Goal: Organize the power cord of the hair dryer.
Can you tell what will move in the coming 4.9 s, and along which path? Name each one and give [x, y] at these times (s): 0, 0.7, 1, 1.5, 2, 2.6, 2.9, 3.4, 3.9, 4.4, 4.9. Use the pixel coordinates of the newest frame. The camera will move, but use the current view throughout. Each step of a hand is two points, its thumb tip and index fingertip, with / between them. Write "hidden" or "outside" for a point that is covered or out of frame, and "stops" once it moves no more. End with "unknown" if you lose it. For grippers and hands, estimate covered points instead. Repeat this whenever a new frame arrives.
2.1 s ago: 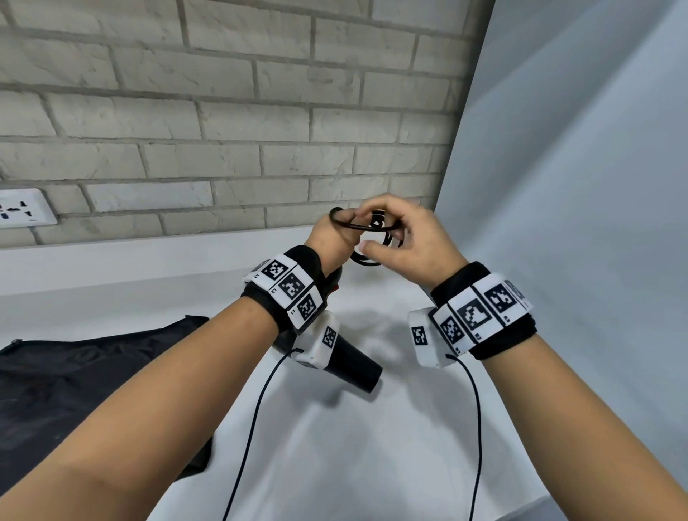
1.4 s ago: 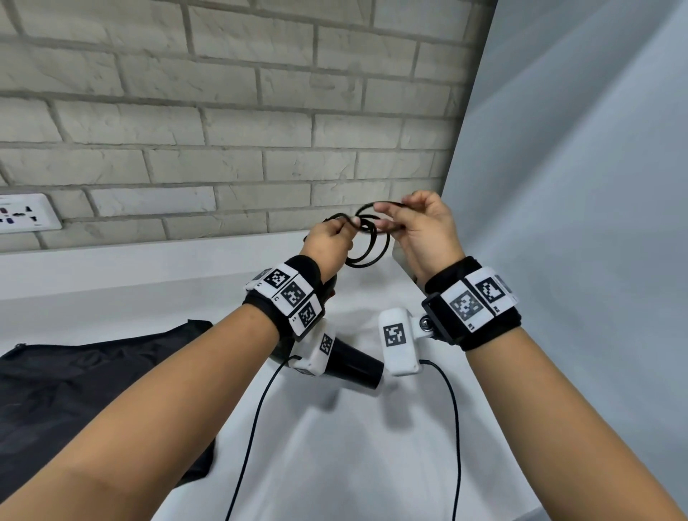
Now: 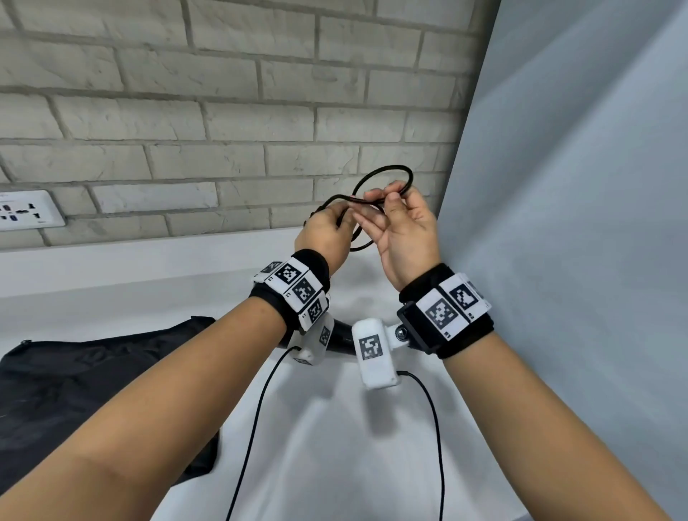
black hair dryer: [323, 331] [330, 322] [319, 331] [321, 347] [331, 350] [335, 359] stops
black power cord with plug: [363, 209] [347, 201] [329, 207] [348, 215] [352, 219] [357, 228] [361, 230] [362, 229] [373, 237] [374, 247] [370, 243]
left hand: [351, 209]/[358, 205] [318, 177]/[332, 191] [300, 181]/[319, 199] [321, 198]/[334, 218] [329, 199]/[345, 214] [338, 201]/[357, 219] [341, 200]/[360, 219] [341, 197]/[355, 223] [356, 207]/[370, 230] [364, 214]/[380, 239] [358, 215]/[372, 225]
right hand: [388, 193]/[387, 193] [396, 218]/[381, 228] [367, 282]/[362, 282] [366, 217]/[396, 196] [366, 228]/[390, 212] [373, 268]/[358, 213] [368, 276]/[357, 239] [402, 288]/[390, 274] [378, 231]/[382, 201] [389, 201]/[378, 208] [385, 217]/[371, 211]

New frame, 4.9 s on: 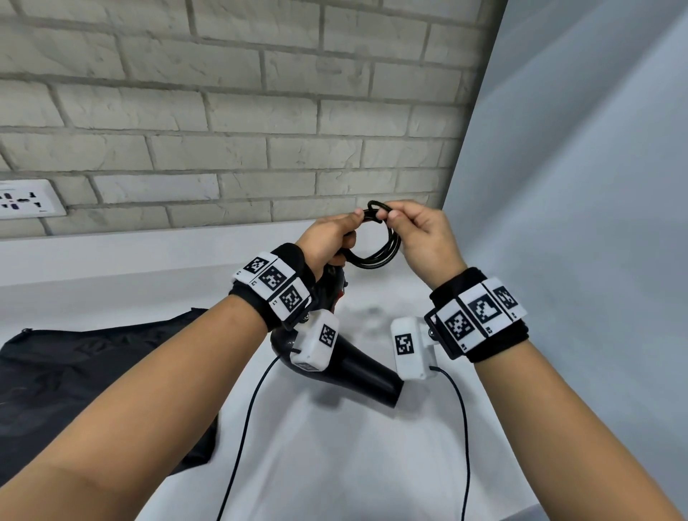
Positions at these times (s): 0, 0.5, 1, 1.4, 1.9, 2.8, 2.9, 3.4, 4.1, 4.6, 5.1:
black hair dryer: [333, 357] [344, 359] [347, 356] [343, 359] [340, 362] [331, 355] [327, 356] [308, 374] [328, 363] [332, 357] [317, 334]
black power cord with plug: [371, 237] [370, 235] [375, 235] [377, 239] [379, 239] [370, 238] [368, 244] [375, 257] [372, 238] [362, 225] [326, 201]
left hand: [359, 209]/[373, 219] [356, 206]/[372, 222] [355, 196]/[372, 222] [372, 203]/[375, 234] [384, 204]/[376, 233] [365, 209]/[363, 226] [363, 209]/[361, 230] [376, 230]/[390, 239] [374, 212]/[359, 231] [353, 194]/[360, 218] [308, 169]/[314, 197]
right hand: [387, 211]/[373, 205] [387, 233]/[381, 215] [382, 238]/[387, 235] [388, 232]/[390, 239] [382, 225]/[383, 221] [376, 243]/[375, 247] [373, 245]/[373, 249] [387, 204]/[375, 206] [374, 204]/[365, 197] [381, 196]/[373, 186] [378, 289]/[359, 290]

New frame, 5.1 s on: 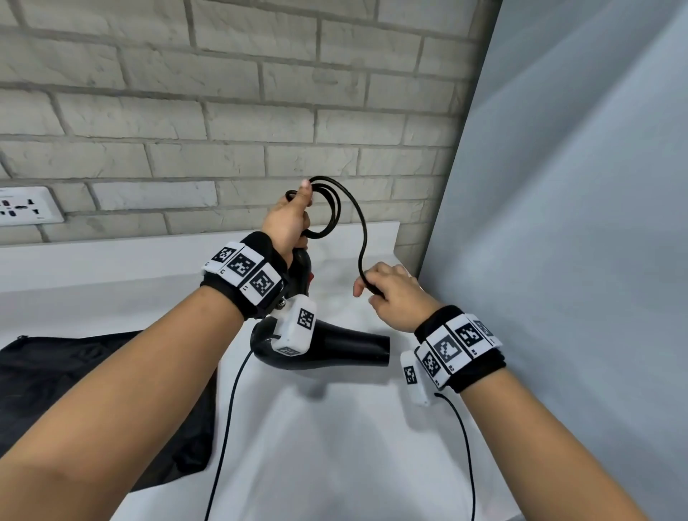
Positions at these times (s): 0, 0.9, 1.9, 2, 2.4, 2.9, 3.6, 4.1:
black hair dryer: [314, 339] [333, 369] [335, 371] [335, 369] [334, 366] [327, 371] [325, 368] [319, 369]
black power cord with plug: [323, 208] [370, 226] [373, 233] [373, 231] [368, 228] [374, 248] [368, 239] [358, 243]
left hand: [305, 177]/[311, 204] [359, 199]/[364, 227] [357, 197]/[366, 230] [357, 196]/[366, 230] [349, 193]/[361, 226] [368, 211]/[368, 248] [363, 217]/[357, 240] [359, 217]/[351, 240]
right hand: [374, 295]/[355, 296] [367, 238]/[373, 211] [404, 280]/[375, 261] [391, 274]/[371, 258] [377, 259]/[369, 251] [403, 217]/[385, 221] [389, 217]/[373, 207] [366, 226]/[359, 213]

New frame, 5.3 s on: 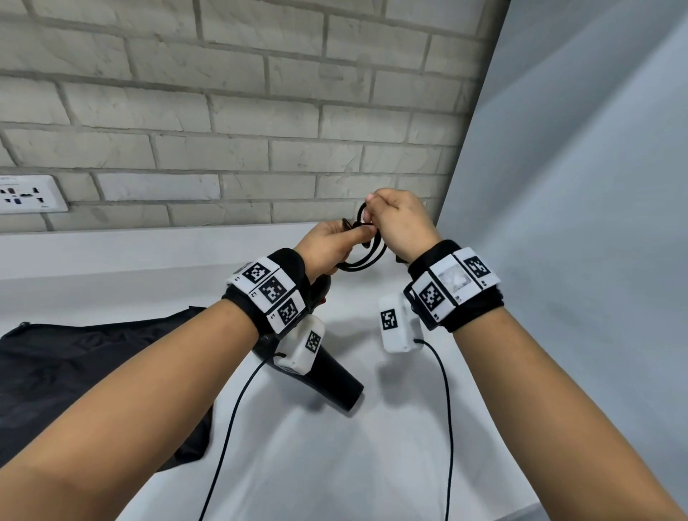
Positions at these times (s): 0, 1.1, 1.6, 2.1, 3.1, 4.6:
black hair dryer: [317, 362] [322, 361] [332, 354] [347, 356] [328, 342] [339, 376]
black power cord with plug: [362, 242] [361, 241] [361, 223] [366, 222] [342, 215] [370, 238]
left hand: [372, 227]/[363, 243] [373, 223]/[374, 226] [364, 210]/[367, 198] [370, 201]/[374, 214] [339, 182]/[346, 205] [362, 198]/[366, 228]
right hand: [367, 191]/[366, 217] [365, 196]/[369, 199] [379, 188]/[373, 206] [379, 204]/[365, 200] [372, 285]/[363, 274] [363, 276]/[365, 257]

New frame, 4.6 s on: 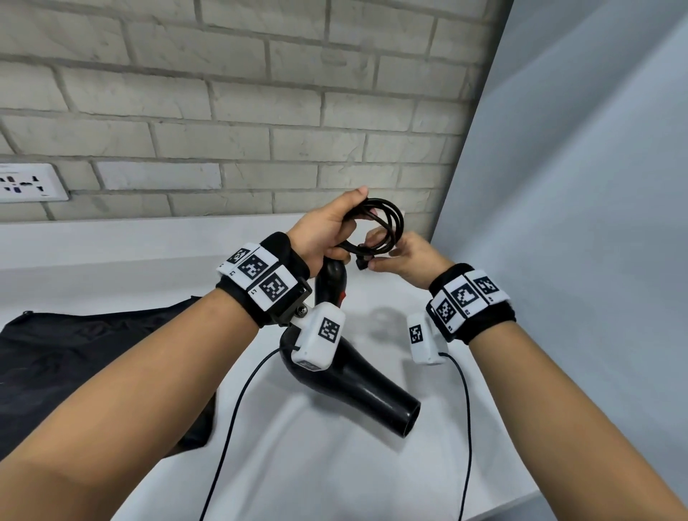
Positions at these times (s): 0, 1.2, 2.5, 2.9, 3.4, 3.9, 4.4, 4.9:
black hair dryer: [342, 365] [324, 360] [326, 343] [333, 342] [335, 329] [332, 341] [338, 362] [343, 364]
black power cord with plug: [373, 227] [370, 237] [357, 216] [359, 221] [343, 210] [345, 214] [368, 228] [367, 226]
left hand: [366, 186]/[370, 216] [375, 217]/[358, 235] [371, 211]/[376, 221] [368, 203]/[370, 216] [337, 182]/[341, 204] [339, 187]/[353, 205] [360, 196]/[382, 220] [356, 194]/[377, 221]
right hand: [366, 266]/[368, 246] [391, 175]/[385, 195] [381, 198]/[375, 207] [376, 206]/[371, 221] [364, 256]/[361, 254] [352, 230]/[362, 212] [360, 234]/[376, 195] [389, 220]/[374, 215]

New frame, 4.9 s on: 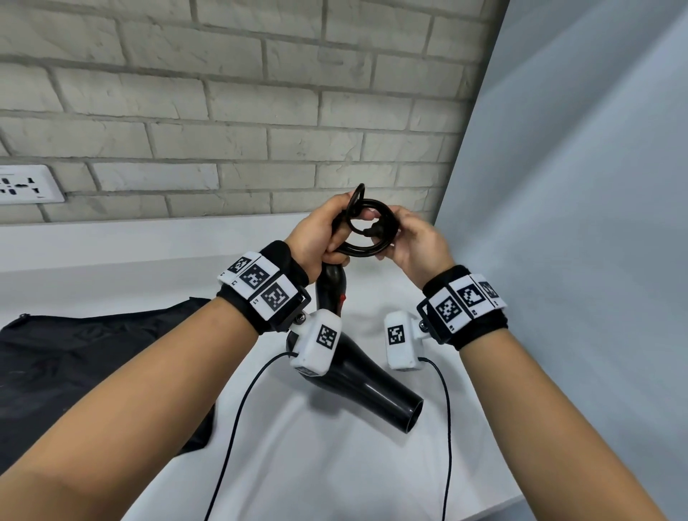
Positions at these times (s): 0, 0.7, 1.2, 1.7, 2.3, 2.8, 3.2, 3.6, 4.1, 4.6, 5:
black hair dryer: [343, 364] [337, 364] [328, 377] [342, 370] [331, 350] [332, 339] [334, 347] [342, 349] [348, 361] [338, 361] [337, 374]
black power cord with plug: [365, 226] [362, 228] [378, 252] [380, 236] [351, 226] [347, 211] [350, 214] [356, 219] [368, 225] [365, 230] [368, 243]
left hand: [354, 194]/[376, 221] [349, 194]/[358, 224] [378, 221]/[374, 246] [385, 215]/[385, 230] [359, 200]/[361, 215] [358, 191]/[350, 205] [358, 187]/[364, 203] [358, 193]/[358, 217] [371, 201]/[385, 217] [366, 187]/[370, 221] [375, 216]/[384, 239]
right hand: [388, 220]/[372, 215] [378, 256]/[373, 246] [393, 219]/[382, 222] [392, 185]/[380, 187] [371, 221]/[368, 230] [362, 248]/[347, 228] [353, 237]/[349, 209] [366, 228]/[361, 211] [373, 241]/[372, 212] [384, 208]/[389, 189] [395, 187]/[402, 167]

